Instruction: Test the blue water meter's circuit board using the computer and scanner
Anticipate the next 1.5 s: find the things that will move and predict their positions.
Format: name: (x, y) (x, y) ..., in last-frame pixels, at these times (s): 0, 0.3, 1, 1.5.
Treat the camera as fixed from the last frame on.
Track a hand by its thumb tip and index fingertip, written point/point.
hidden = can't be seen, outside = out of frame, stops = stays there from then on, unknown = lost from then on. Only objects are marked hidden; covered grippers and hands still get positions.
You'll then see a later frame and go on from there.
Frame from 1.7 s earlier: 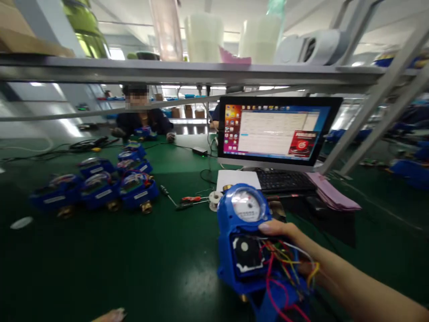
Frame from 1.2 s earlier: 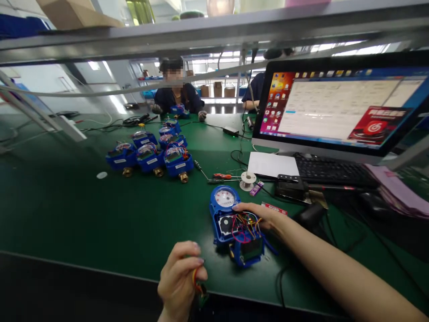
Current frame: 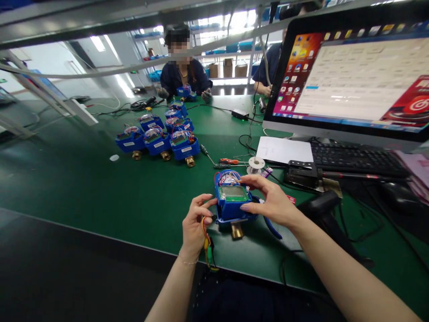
left hand: (210, 219)/(210, 217) (210, 218)/(210, 217) (212, 210)/(207, 211) (216, 216)/(214, 215)
right hand: (242, 208)/(240, 180) (245, 216)/(238, 185) (242, 225)/(241, 195) (247, 221)/(238, 193)

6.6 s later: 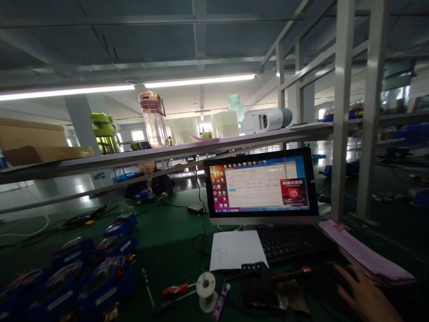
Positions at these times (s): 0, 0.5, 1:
right hand: (340, 282)/(336, 267) (339, 284)/(335, 267) (329, 298)/(332, 285)

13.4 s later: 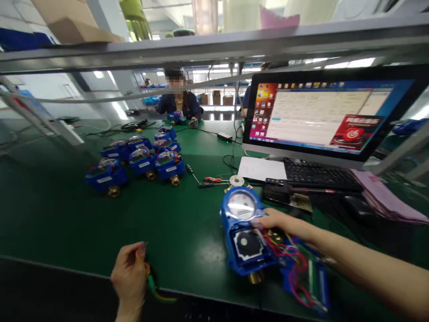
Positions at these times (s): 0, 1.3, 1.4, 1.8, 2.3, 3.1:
test connector with orange, yellow and green wires: (150, 278) (187, 288) (182, 289) (181, 280) (185, 268) (190, 260)
left hand: (144, 245)/(140, 246) (197, 274)/(196, 274) (190, 272)/(189, 272) (190, 255)/(190, 257) (196, 254)/(197, 249) (199, 253)/(198, 248)

